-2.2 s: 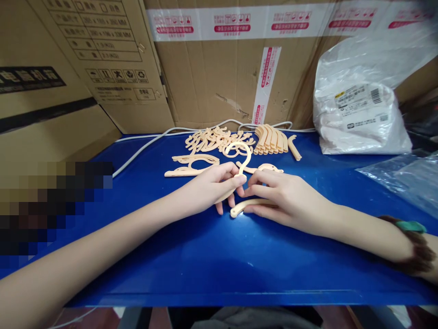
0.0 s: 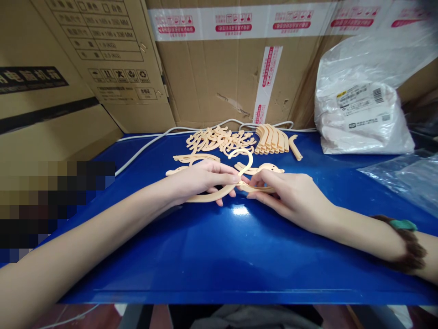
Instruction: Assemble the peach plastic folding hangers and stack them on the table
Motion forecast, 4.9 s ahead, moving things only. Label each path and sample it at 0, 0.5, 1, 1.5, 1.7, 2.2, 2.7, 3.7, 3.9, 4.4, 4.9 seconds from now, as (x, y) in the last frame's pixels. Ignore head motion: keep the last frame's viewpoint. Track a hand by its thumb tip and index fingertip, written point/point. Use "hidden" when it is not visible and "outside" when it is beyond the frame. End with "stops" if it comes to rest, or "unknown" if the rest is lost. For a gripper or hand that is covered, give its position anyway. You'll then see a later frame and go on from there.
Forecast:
peach hanger body with hook: (231, 185) (232, 184) (234, 183) (236, 184) (236, 183) (238, 183) (241, 182) (242, 185) (249, 194) (257, 197) (258, 194)
curved peach hanger arm: (261, 190) (261, 192) (263, 194) (264, 194) (265, 193) (270, 185) (268, 169) (257, 158) (254, 155) (249, 165) (246, 171)
left hand: (245, 180)/(244, 189) (246, 180)/(244, 192) (250, 182)/(244, 196) (243, 185)/(247, 193) (243, 184)/(246, 193) (245, 190)/(238, 193) (245, 190)/(235, 188) (245, 192)/(238, 185) (248, 202)/(241, 193) (243, 201)/(237, 199) (242, 196)/(238, 197)
right hand: (252, 194)/(254, 190) (252, 194)/(255, 193) (252, 195)/(253, 195) (250, 194)/(255, 195) (249, 193)/(254, 194) (251, 192)/(255, 190) (254, 182)/(258, 179) (252, 186)/(248, 178) (252, 182)/(256, 181) (267, 176)/(257, 181) (264, 174)/(257, 182)

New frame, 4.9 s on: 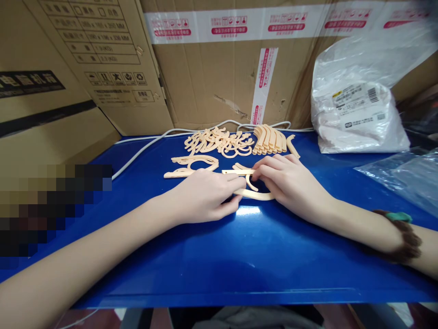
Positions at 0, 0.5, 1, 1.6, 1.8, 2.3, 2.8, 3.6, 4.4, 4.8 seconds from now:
peach hanger body with hook: (256, 195) (254, 194) (252, 192) (249, 192) (244, 192) (247, 190) stops
curved peach hanger arm: (244, 172) (246, 171) (248, 173) (248, 170) (248, 171) (255, 160) (256, 161) (256, 162) (261, 159) (261, 159)
left hand: (240, 197)/(236, 198) (240, 196)/(238, 195) (241, 195)/(240, 192) (241, 195)/(236, 193) (243, 196)/(236, 194) (223, 157)/(217, 147) (218, 158)/(213, 152) (206, 148)/(199, 149) (203, 144)/(200, 152) (200, 142)/(198, 148)
right hand: (262, 174)/(255, 182) (260, 179)/(254, 184) (250, 197)/(251, 193) (248, 198)/(247, 193) (248, 199)/(249, 196) (249, 196)/(250, 198) (249, 197)/(252, 197) stops

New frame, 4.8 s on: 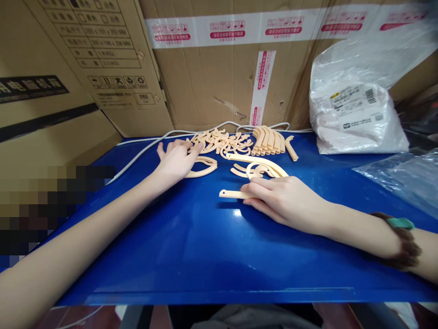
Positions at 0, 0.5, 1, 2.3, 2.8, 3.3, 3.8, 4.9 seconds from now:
peach hanger body with hook: (244, 192) (246, 192) (245, 192) (245, 192) (245, 191) (249, 181) (249, 179) (237, 193)
curved peach hanger arm: (258, 160) (259, 156) (259, 157) (257, 161) (258, 160) (257, 160) (257, 167) (252, 170)
small peach hanger clip: hidden hidden hidden (202, 144) (214, 139) (243, 207) (249, 213) (248, 194)
left hand: (199, 143)/(197, 149) (196, 137)/(190, 132) (202, 149)/(196, 145) (205, 145)/(196, 138) (221, 145)/(189, 151) (240, 185)/(212, 183) (246, 189)/(218, 189) (241, 169)/(234, 173)

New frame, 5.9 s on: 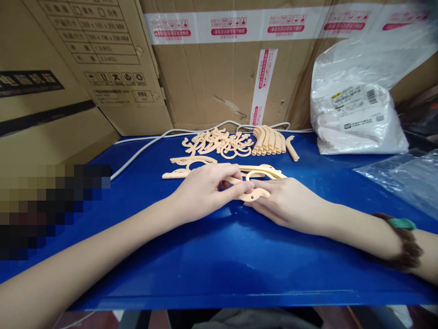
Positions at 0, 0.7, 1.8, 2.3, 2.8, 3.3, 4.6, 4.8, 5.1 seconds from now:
peach hanger body with hook: (253, 178) (245, 196) (248, 194) (251, 189) (253, 184) (253, 185) (248, 184) stops
curved peach hanger arm: (257, 169) (262, 162) (265, 161) (263, 155) (268, 153) (270, 151) (269, 152) (268, 154) (266, 157)
small peach hanger clip: (248, 194) (239, 179) (235, 179) (232, 182) stops
left hand: (250, 186)/(238, 191) (242, 171)/(235, 184) (235, 173)/(230, 186) (239, 176)/(225, 191) (233, 175)/(224, 190) (232, 176)/(222, 192) (237, 189)/(216, 183) stops
right hand: (249, 203)/(244, 202) (247, 203)/(250, 201) (251, 199)/(254, 199) (253, 192)/(252, 192) (253, 187)/(253, 187) (254, 187)/(257, 190) (252, 189)/(242, 181) (252, 190)/(243, 184) (251, 190)/(242, 185)

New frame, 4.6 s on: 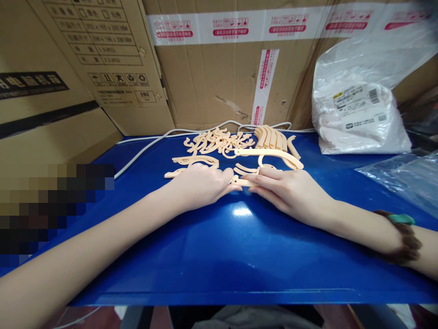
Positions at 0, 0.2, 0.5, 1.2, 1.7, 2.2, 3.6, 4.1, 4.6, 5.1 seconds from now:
peach hanger body with hook: (250, 183) (249, 183) (248, 183) (250, 183) (249, 184) (249, 185) (252, 181) (258, 178) (261, 192) (261, 198)
curved peach hanger arm: (270, 152) (270, 153) (268, 157) (268, 158) (268, 158) (267, 159) (259, 144) (253, 155) (253, 167) (256, 156)
small peach hanger clip: (232, 181) (231, 181) (233, 181) (232, 182) (232, 182) (233, 182) (231, 183) (230, 181) (233, 195) (228, 197)
left hand: (239, 188)/(218, 183) (238, 187)/(219, 182) (238, 187)/(220, 182) (238, 188)/(219, 185) (238, 188)/(219, 185) (237, 188)/(219, 186) (240, 187)/(221, 186) (239, 183)/(220, 184) (245, 203)/(223, 199) (228, 190)/(228, 190)
right hand: (254, 188)/(244, 180) (253, 189)/(244, 183) (253, 189)/(244, 184) (253, 189)/(245, 185) (254, 190)/(246, 185) (253, 190)/(246, 187) (258, 178)/(258, 183) (264, 166)/(264, 169) (260, 175)/(258, 177) (262, 170)/(264, 172)

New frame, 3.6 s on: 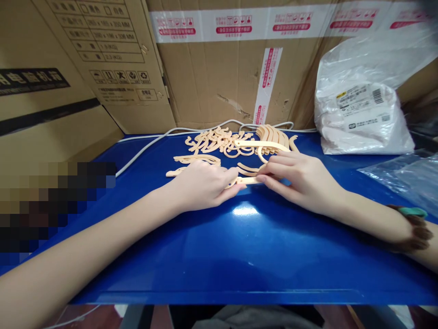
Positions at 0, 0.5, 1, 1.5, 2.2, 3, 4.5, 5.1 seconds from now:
peach hanger body with hook: (255, 180) (261, 177) (264, 191) (264, 198) (261, 194) (262, 200) (263, 203) (263, 204)
curved peach hanger arm: (263, 143) (256, 154) (255, 166) (258, 156) (261, 150) (261, 154) (258, 154) (258, 154)
small peach hanger clip: (233, 182) (233, 180) (236, 195) (231, 196) (224, 184) (226, 193) (235, 192) (235, 193)
left hand: (243, 186)/(223, 185) (242, 182)/(222, 183) (248, 202)/(225, 198) (230, 189)/(230, 189) (234, 174)/(223, 161) (216, 184)/(243, 186) (228, 186)/(258, 191) (234, 182)/(256, 190)
right hand: (261, 178)/(260, 183) (267, 166)/(267, 168) (263, 174)/(261, 177) (265, 169)/(267, 171) (266, 168)/(270, 171) (265, 170)/(268, 173) stops

